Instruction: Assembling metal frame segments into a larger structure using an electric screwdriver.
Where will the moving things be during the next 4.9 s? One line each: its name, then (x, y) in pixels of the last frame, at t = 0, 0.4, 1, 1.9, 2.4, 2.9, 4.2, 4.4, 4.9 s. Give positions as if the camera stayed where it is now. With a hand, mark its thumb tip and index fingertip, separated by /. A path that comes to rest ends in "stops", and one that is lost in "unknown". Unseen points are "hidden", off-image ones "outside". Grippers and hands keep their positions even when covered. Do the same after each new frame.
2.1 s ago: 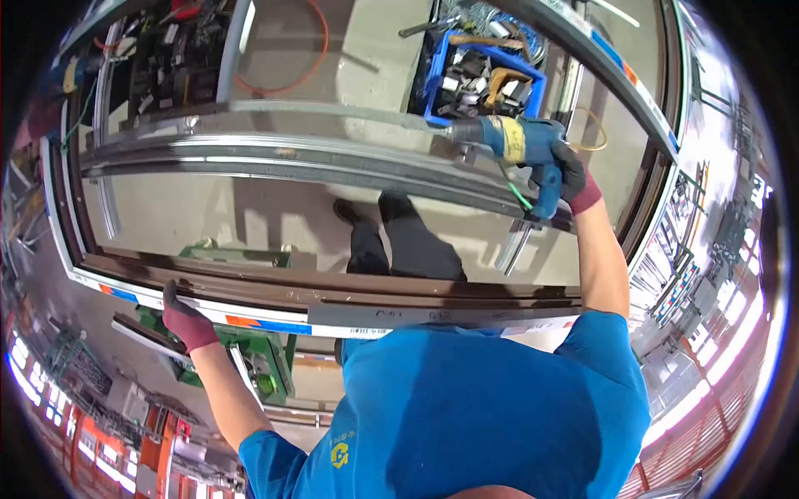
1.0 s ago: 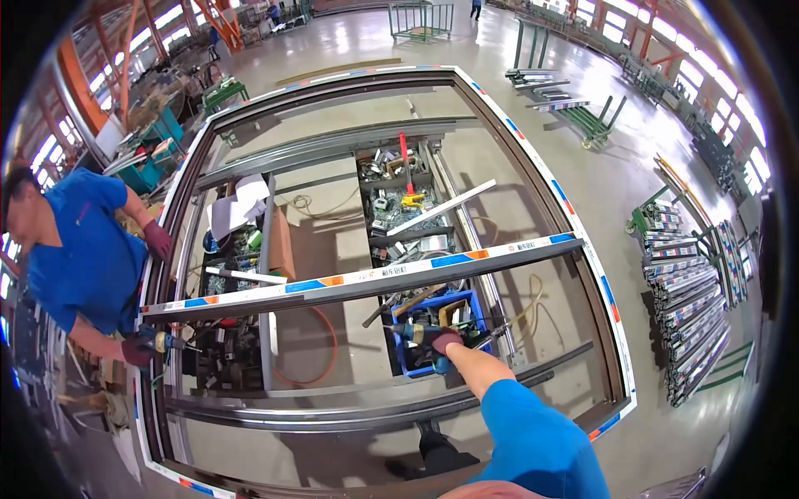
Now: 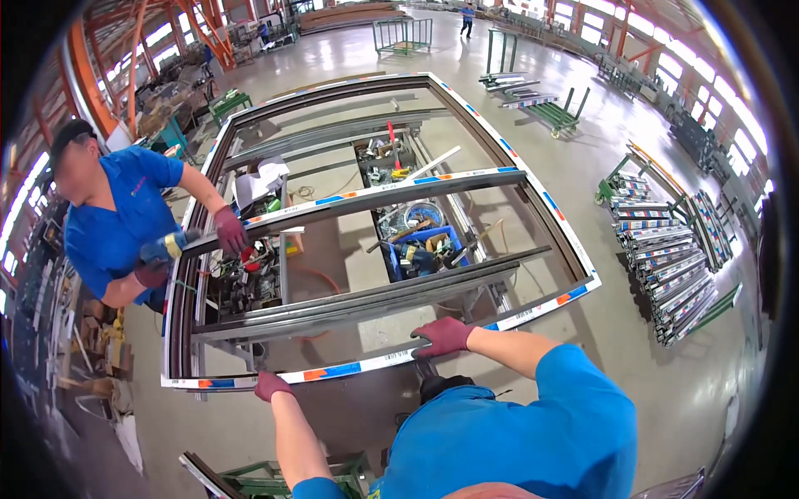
short brown metal profile with white label film: (210, 479) (210, 479) (210, 479) outside outside outside (384, 438) (391, 434) (400, 426)
left hand: (270, 374)/(269, 379) (280, 385)/(289, 384) (387, 455)/(378, 451) outside outside outside (296, 466)/(278, 454) (311, 465)/(302, 467) (288, 442)/(292, 443)
right hand: (417, 356)/(415, 334) (419, 354)/(419, 334) (421, 363)/(416, 344) (423, 346)/(412, 319) (393, 380)/(378, 353) (355, 471)/(318, 463) (435, 407)/(406, 389) (440, 419)/(413, 401) (442, 420)/(419, 392)

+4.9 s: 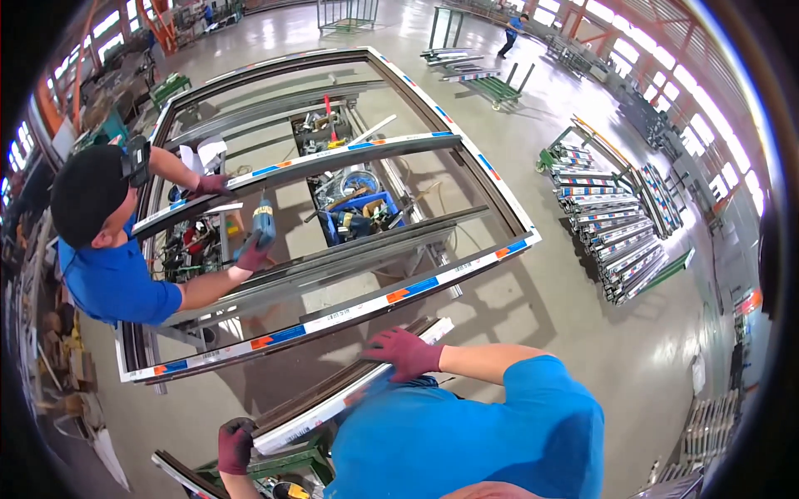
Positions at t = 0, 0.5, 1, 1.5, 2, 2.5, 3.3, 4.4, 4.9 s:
short brown metal profile with white label film: (350, 390) (362, 369) (354, 359) (340, 379) (355, 377) (340, 392) (323, 392) (286, 444) (305, 452)
left hand: (246, 425)/(251, 425) (243, 416)/(248, 417) (240, 400)/(219, 386) (245, 405)/(235, 406) (259, 409)/(244, 408) (236, 414)/(222, 409) (334, 406)/(313, 377) (294, 460)/(271, 448) (314, 468)/(292, 457)
right hand: (392, 381)/(363, 355) (384, 376)/(372, 340) (387, 363)/(371, 335) (385, 370)/(368, 339) (385, 383)/(361, 356) (388, 380)/(362, 359) (355, 395)/(333, 366) (331, 381)/(311, 354) (323, 371)/(308, 360)

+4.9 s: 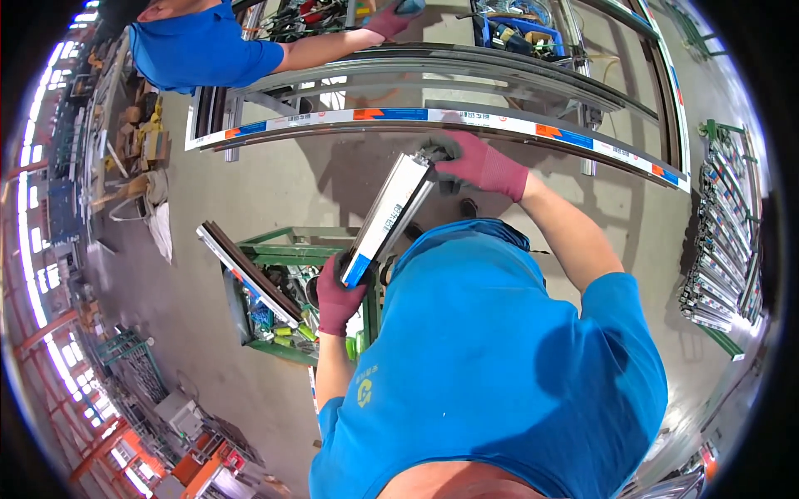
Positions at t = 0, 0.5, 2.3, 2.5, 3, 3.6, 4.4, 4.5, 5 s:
short brown metal profile with white label film: (367, 256) (375, 261) (381, 263) (379, 266) (392, 259) (405, 229) (422, 198) (438, 196) (424, 288)
left hand: (365, 275)/(348, 254) (378, 285)/(364, 261) (388, 289)/(355, 266) (385, 288)/(351, 265) (389, 280)/(362, 254) (377, 127)/(369, 114) (449, 194)/(450, 164) (441, 227)/(429, 189) (438, 308)/(416, 303)
right hand: (435, 169)/(421, 150) (437, 172)/(430, 167) (432, 189)/(433, 173) (429, 214)/(424, 196) (474, 177)/(462, 164) (498, 163)/(497, 155) (574, 196)/(590, 169) (589, 183)/(607, 160) (526, 150)/(515, 106)

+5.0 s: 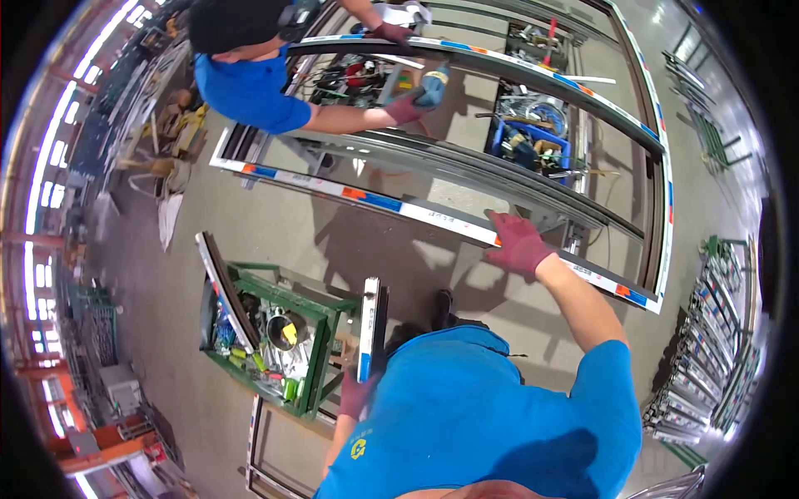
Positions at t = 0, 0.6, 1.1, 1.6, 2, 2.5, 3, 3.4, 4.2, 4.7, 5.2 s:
short brown metal profile with white label film: (370, 356) (399, 404) (410, 407) (421, 411) (417, 405) (417, 403) (415, 405) (416, 405) (388, 419) (346, 396) (375, 298)
left hand: (376, 376)/(359, 367) (412, 419)/(402, 417) (424, 409)/(418, 415) (436, 409)/(441, 413) (435, 404)/(437, 408) (433, 408)/(431, 413) (432, 410)/(430, 414) (431, 410)/(430, 414) (404, 417)/(403, 424) (360, 404)/(346, 402) (380, 324)/(359, 299)
right hand: (490, 256)/(492, 213) (495, 242)/(495, 206) (508, 212)/(498, 186) (502, 261)/(473, 227) (478, 210)/(485, 180) (491, 210)/(497, 180) (503, 245)/(479, 208) (494, 206)/(499, 177) (497, 222)/(510, 199) (494, 233)/(497, 199) (499, 244)/(502, 213)

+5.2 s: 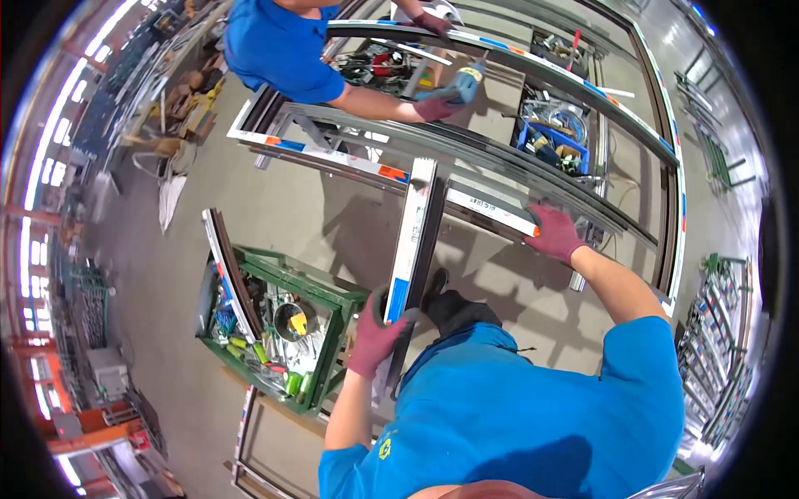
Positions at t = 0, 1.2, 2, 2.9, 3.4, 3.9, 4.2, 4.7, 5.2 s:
short brown metal profile with white label film: (407, 287) (446, 108) (440, 112) (438, 115) (437, 118) (445, 129) (446, 123) (446, 123) (472, 119)
left hand: (413, 315)/(388, 287) (441, 134)/(422, 89) (453, 108)/(440, 94) (412, 150)/(404, 138) (425, 154)/(411, 141) (431, 138)/(413, 143) (381, 102)/(384, 126) (408, 135)/(405, 147) (462, 163)/(448, 172)
right hand: (529, 238)/(532, 208) (526, 249)/(531, 220) (526, 257)/(531, 228) (531, 257)/(532, 224) (531, 259)/(531, 225) (530, 257)/(531, 225) (531, 256)/(532, 223) (530, 249)/(530, 217) (529, 261)/(533, 232)

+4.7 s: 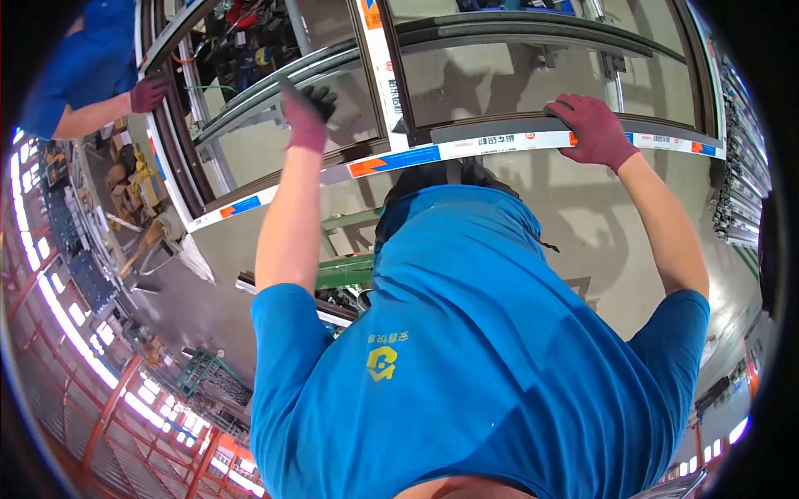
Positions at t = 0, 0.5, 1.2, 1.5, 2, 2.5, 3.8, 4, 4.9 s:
short brown metal profile with white label film: (378, 31) (411, 12) (402, 3) (405, 4) (368, 34) (285, 42) outside stops
black and silver pneumatic screwdriver: (568, 3) (568, 3) (568, 3) (568, 3) (568, 3) (568, 3) (568, 3) (568, 3) (616, 29)
small bunch of screws: hidden hidden hidden hidden hidden hidden outside (547, 17) (457, 46)
left hand: (349, 76)/(354, 81) (438, 77)/(423, 84) (454, 121)/(417, 105) (454, 122)/(420, 104) (438, 148)/(418, 136) (436, 169)/(400, 155) (536, 3)/outside (551, 34)/(533, 14) (454, 38)/(462, 44)
right hand: (567, 146)/(552, 107) (570, 157)/(562, 121) (400, 42)/outside (373, 28)/outside outside outside outside (558, 10)/(549, 8) (633, 47)/(633, 32)

